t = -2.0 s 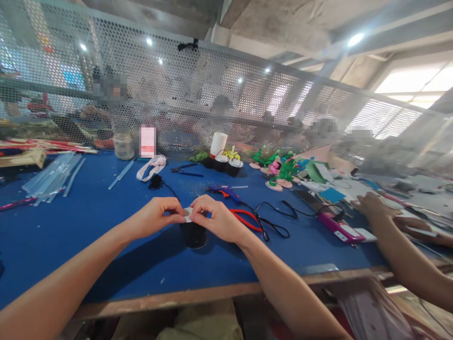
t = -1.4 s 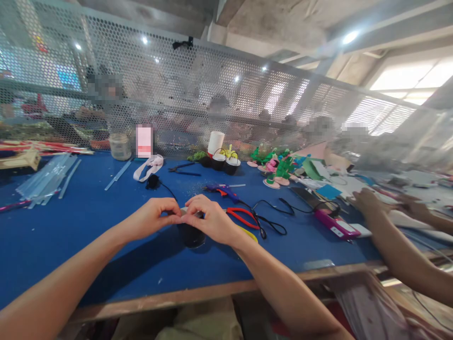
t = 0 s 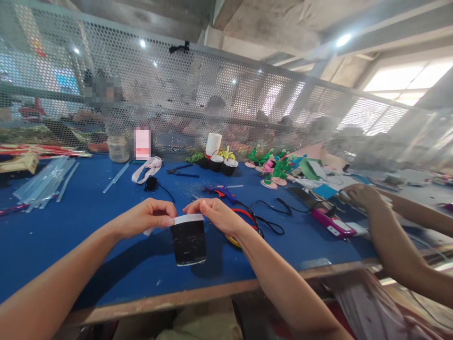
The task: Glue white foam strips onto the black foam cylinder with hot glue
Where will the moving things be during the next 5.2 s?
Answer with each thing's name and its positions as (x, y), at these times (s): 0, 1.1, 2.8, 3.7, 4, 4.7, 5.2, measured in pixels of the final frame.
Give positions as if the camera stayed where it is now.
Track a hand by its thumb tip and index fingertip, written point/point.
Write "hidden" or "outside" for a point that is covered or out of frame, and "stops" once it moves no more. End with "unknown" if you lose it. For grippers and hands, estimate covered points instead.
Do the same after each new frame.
black foam cylinder: (189, 240) (182, 204) (171, 205) (165, 210) (165, 209) (168, 210) (169, 210)
white foam strip: (185, 218) (186, 245) (174, 239) (164, 237) (164, 238) stops
blue hot glue gun: (224, 193) (224, 193) (217, 189) (208, 200) (208, 202) (210, 197) (210, 196)
left hand: (175, 223)/(170, 227) (183, 210)/(176, 218) (181, 214)/(172, 199) (174, 214)/(170, 209) (174, 214)/(170, 210) (177, 220)/(174, 209) (176, 220)/(173, 206)
right hand: (195, 205)/(189, 220) (186, 205)/(187, 210) (222, 195)/(223, 189) (204, 211)/(210, 213) (206, 212)/(214, 218) (206, 207)/(215, 213) (206, 206)/(214, 213)

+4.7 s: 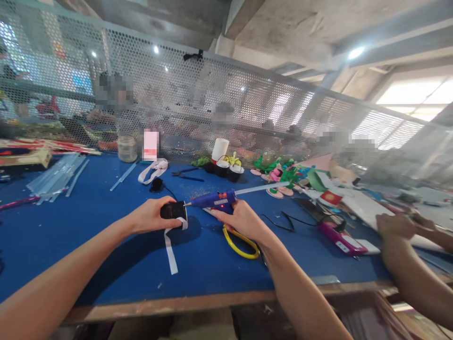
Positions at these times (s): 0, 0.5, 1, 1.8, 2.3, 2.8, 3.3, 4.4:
black foam cylinder: (173, 212) (174, 211) (171, 208) (175, 210) (175, 210) (173, 208) (170, 205) (174, 201)
white foam strip: (168, 243) (169, 242) (163, 238) (164, 240) (162, 240) (161, 239) (161, 232) (168, 231)
left hand: (181, 222)/(178, 211) (181, 222)/(178, 207) (181, 214)/(176, 208) (183, 222)/(180, 205) (183, 220)/(180, 206) (183, 212)/(179, 209) (180, 206)/(177, 203) (184, 207)/(178, 197)
right hand: (211, 211)/(220, 218) (212, 210)/(219, 218) (212, 212)/(224, 221) (214, 208)/(222, 220) (214, 208)/(223, 219) (214, 211)/(221, 220) (216, 210)/(220, 218) (198, 207)/(192, 197)

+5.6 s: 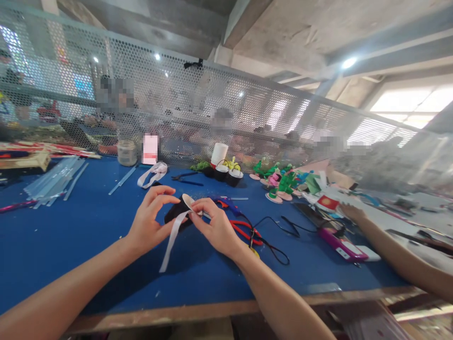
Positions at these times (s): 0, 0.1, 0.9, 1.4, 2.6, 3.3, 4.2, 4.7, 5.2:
black foam cylinder: (179, 213) (179, 215) (175, 224) (174, 226) (170, 239) (172, 230) (178, 233) (181, 228) (181, 224)
white foam strip: (173, 234) (165, 238) (151, 218) (147, 203) (174, 216) (182, 213) (176, 207) (181, 207) (182, 212)
left hand: (183, 216)/(180, 203) (182, 216)/(181, 208) (175, 202)/(172, 205) (174, 202)/(170, 205) (179, 208)/(186, 214) (178, 202)/(190, 225) (186, 209)/(188, 215) (190, 219)/(188, 206) (195, 231)/(192, 211)
right hand: (192, 214)/(192, 217) (192, 215)/(192, 218) (189, 221)/(189, 225) (189, 225)/(189, 228) (188, 234)/(189, 236) (189, 221)/(189, 229) (187, 218)/(187, 225) (190, 215)/(189, 223) (193, 209)/(187, 219)

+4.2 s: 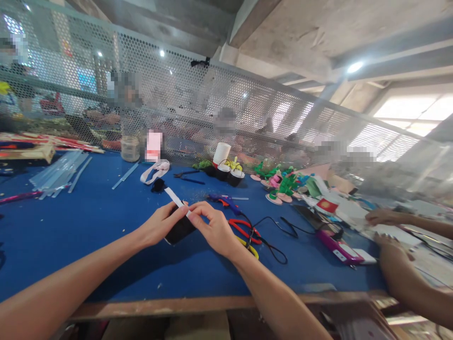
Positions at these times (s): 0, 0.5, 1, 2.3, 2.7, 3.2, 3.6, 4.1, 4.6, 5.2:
black foam cylinder: (180, 228) (183, 223) (183, 219) (182, 221) (184, 223) (185, 219) (180, 216) (181, 221) (184, 223) (179, 214)
white foam strip: (178, 202) (184, 203) (185, 207) (188, 202) (185, 203) (182, 204) (188, 200) (188, 202) (182, 203) (188, 198)
left hand: (189, 205)/(190, 211) (193, 215)/(190, 202) (197, 226)/(194, 207) (187, 201)/(196, 217) (193, 211)/(193, 213) (199, 226)/(190, 204) (185, 200)/(193, 209) (186, 201)/(195, 215) (196, 217)/(193, 209) (181, 195)/(195, 208)
right hand: (190, 213)/(190, 221) (192, 211)/(191, 219) (196, 205)/(189, 214) (196, 206)/(194, 214) (194, 208)/(193, 215) (191, 209)/(190, 217) (211, 193)/(195, 205) (198, 206)/(194, 213) (194, 207)/(193, 215) (214, 190)/(195, 201)

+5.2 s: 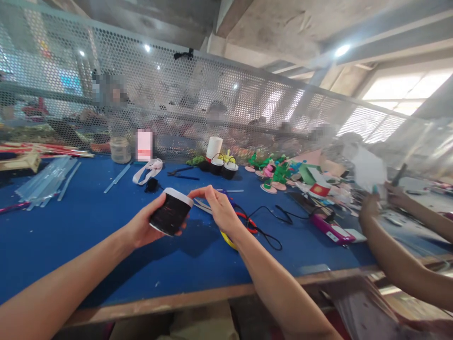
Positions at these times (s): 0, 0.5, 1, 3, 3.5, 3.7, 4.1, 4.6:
black foam cylinder: (171, 213) (167, 216) (172, 216) (176, 207) (177, 207) (175, 208) (173, 204) (171, 206)
white foam strip: (179, 196) (177, 197) (177, 204) (169, 199) (169, 199) (166, 200) (164, 200) (177, 231)
left hand: (171, 194)/(187, 206) (165, 191)/(187, 213) (185, 225)/(184, 205) unknown
right hand: (204, 187)/(187, 199) (189, 203)/(188, 209) (183, 213)/(182, 214) (188, 206)/(188, 210) (188, 205)/(188, 209) (188, 205)/(188, 209) (185, 206)/(185, 209) (184, 210)/(184, 214)

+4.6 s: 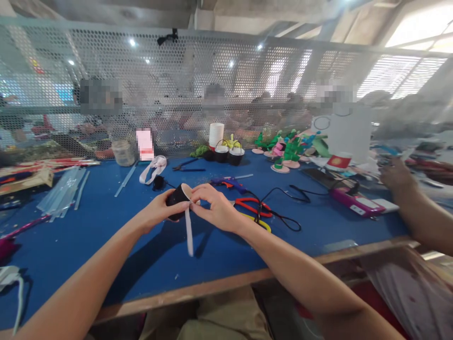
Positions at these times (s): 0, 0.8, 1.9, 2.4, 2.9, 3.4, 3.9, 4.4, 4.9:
white foam strip: (188, 225) (187, 225) (179, 223) (178, 223) (179, 224) (179, 225) (181, 222) (181, 219) (177, 227)
blue hot glue gun: (231, 183) (222, 181) (219, 186) (219, 189) (220, 188) (220, 185) stops
left hand: (190, 200)/(187, 195) (195, 211)/(184, 201) (188, 207)/(180, 201) (187, 206)/(181, 201) (189, 209)/(182, 201) (190, 211)/(184, 201) (190, 205)/(183, 203) (189, 204)/(182, 201) (190, 211)/(184, 199)
right hand: (192, 204)/(192, 208) (224, 178)/(224, 177) (217, 200)/(220, 201) (217, 202)/(226, 206) (218, 200)/(227, 207) (218, 198)/(225, 203) (217, 200)/(225, 204) (218, 201)/(227, 207) (217, 196)/(226, 203)

